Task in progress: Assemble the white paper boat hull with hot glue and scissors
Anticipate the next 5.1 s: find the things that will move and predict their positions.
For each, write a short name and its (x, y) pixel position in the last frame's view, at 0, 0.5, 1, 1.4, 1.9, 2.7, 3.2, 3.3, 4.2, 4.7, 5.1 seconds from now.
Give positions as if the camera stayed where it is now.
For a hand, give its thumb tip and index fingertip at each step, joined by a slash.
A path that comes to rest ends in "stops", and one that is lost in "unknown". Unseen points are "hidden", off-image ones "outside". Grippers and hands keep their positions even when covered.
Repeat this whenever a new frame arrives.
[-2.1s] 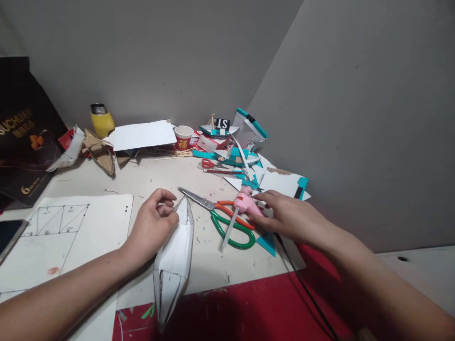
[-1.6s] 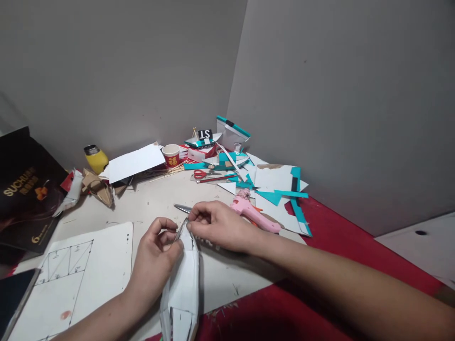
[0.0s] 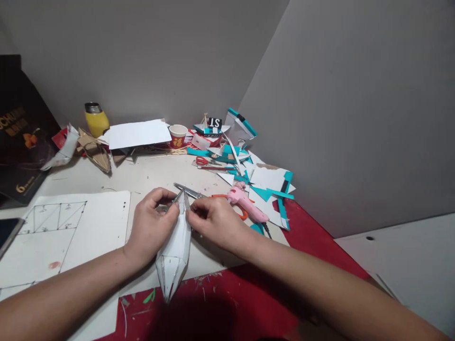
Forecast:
white and teal paper boat hull: (174, 246) (181, 250) (181, 252) (184, 256) (187, 261) (188, 261) (211, 247) (213, 247) (147, 192) (135, 196) (138, 200)
left hand: (177, 203)/(178, 202) (169, 186)/(184, 195) (171, 181)/(178, 194) (175, 210)/(169, 215) (167, 214)/(165, 218) (168, 212)/(163, 217) (185, 200)/(183, 208) (185, 202)/(181, 208) (116, 205)/(112, 204) (117, 219)/(110, 213) (106, 244)/(96, 234)
right hand: (191, 214)/(196, 226) (186, 215)/(184, 224) (187, 217)/(184, 224) (186, 218)/(184, 220) (184, 219)/(185, 224) (182, 219)/(183, 223) (191, 212)/(187, 219) (191, 209)/(189, 214) (269, 220)/(261, 228) (288, 225)/(271, 226) (293, 218)/(287, 228)

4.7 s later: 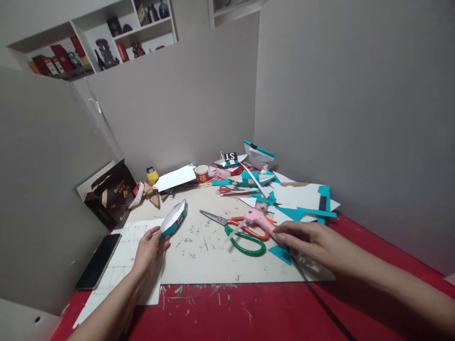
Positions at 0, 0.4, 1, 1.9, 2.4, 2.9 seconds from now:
pink hot glue gun: (259, 221) (262, 225) (256, 221) (271, 213) (294, 201) (290, 201)
left hand: (163, 231)/(161, 228) (157, 241)/(153, 237) (235, 264)/(247, 258) (236, 288)/(252, 280) (240, 293)/(261, 297) (237, 285)/(254, 278)
right hand: (275, 235)/(273, 241) (280, 230)/(289, 242) (255, 229)/(270, 247) (283, 224)/(276, 209) (318, 206)/(305, 198) (303, 205)/(304, 204)

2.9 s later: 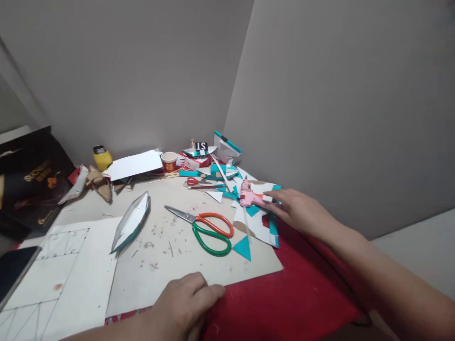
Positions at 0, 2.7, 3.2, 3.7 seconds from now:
pink hot glue gun: (252, 197) hidden hidden (247, 249)
small teal and white card strip: (188, 173) (185, 157) (178, 168) (173, 178)
right hand: (265, 202)/(263, 200) (184, 148)/(183, 155) (183, 171)/(181, 170) (260, 179)/(259, 180)

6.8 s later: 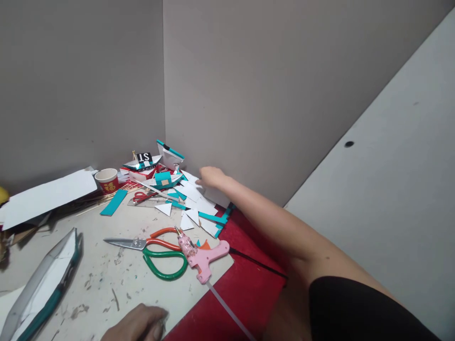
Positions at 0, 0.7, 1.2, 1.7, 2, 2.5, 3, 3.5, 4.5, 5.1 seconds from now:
pink hot glue gun: (203, 258) (203, 258) (203, 258) (203, 258) (203, 258) (203, 258) (200, 262) (208, 227) (195, 211) (198, 210)
white three-pointed paper template: (196, 194) (200, 169) (177, 193) (151, 307) (130, 296) (134, 298) (133, 296) (129, 293) stops
right hand: (196, 180)/(197, 176) (203, 157)/(204, 156) (181, 178)/(192, 184) (157, 271)/(168, 274) (193, 257)/(189, 252) (220, 267)/(206, 246) (214, 263)/(204, 250) (227, 235)/(214, 225) (205, 213)/(201, 206) (132, 282)/(132, 286)

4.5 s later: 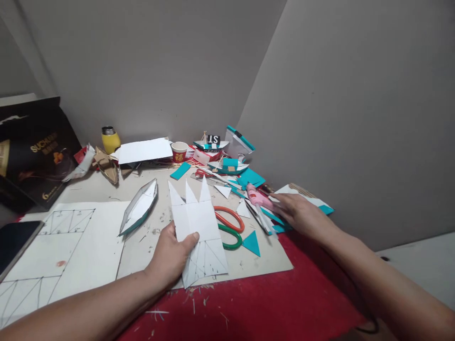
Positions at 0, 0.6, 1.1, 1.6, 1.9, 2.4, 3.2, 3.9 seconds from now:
white three-pointed paper template: (198, 233) (196, 232) (196, 235) (200, 232) (202, 232) (193, 216) (177, 206) (180, 209)
scissors with green and orange handles: (223, 225) (223, 225) (223, 225) (223, 225) (221, 224) (218, 220) (213, 215) (248, 198)
left hand: (201, 232)/(197, 224) (199, 229)/(197, 224) (200, 233)/(197, 227) (204, 228)/(204, 216) (204, 228)/(205, 216) (202, 224)/(197, 214) (187, 216)/(182, 209) (189, 221)/(186, 214)
right hand: (274, 204)/(267, 197) (204, 226)/(202, 229) (201, 228)/(199, 229) (211, 221)/(202, 220) (213, 220)/(203, 218) (216, 206)/(211, 215) (226, 226)/(219, 221) (238, 213)/(237, 206)

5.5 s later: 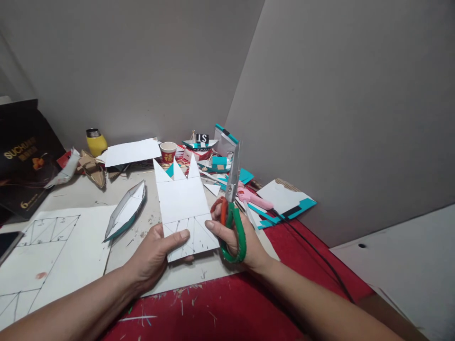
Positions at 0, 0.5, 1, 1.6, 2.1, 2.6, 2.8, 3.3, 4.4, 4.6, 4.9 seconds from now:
white three-pointed paper template: (185, 209) (148, 183) (111, 154) (125, 157) (133, 160) (134, 159) (135, 159) (134, 160) (148, 171) (151, 174) (151, 175)
scissors with green and orange handles: (231, 204) (225, 208) (206, 222) (202, 230) (201, 231) (201, 232) (202, 232) (202, 232) (202, 234) stops
left hand: (191, 232)/(197, 221) (168, 206)/(164, 193) (135, 181)/(132, 166) (145, 186)/(148, 174) (149, 190)/(153, 177) (148, 193)/(154, 180) (148, 194)/(154, 181) (149, 196)/(154, 181) (164, 208)/(167, 202) (167, 208)/(168, 212) (167, 208)/(168, 212)
right hand: (207, 222)/(217, 219) (210, 217)/(215, 219) (202, 244)/(205, 241) (200, 254)/(207, 250) (204, 256)/(209, 253) (201, 251)/(211, 255) (201, 253)/(212, 255) (202, 256)/(214, 255) (200, 259)/(211, 257) (203, 257)/(211, 258) (205, 256)/(212, 259)

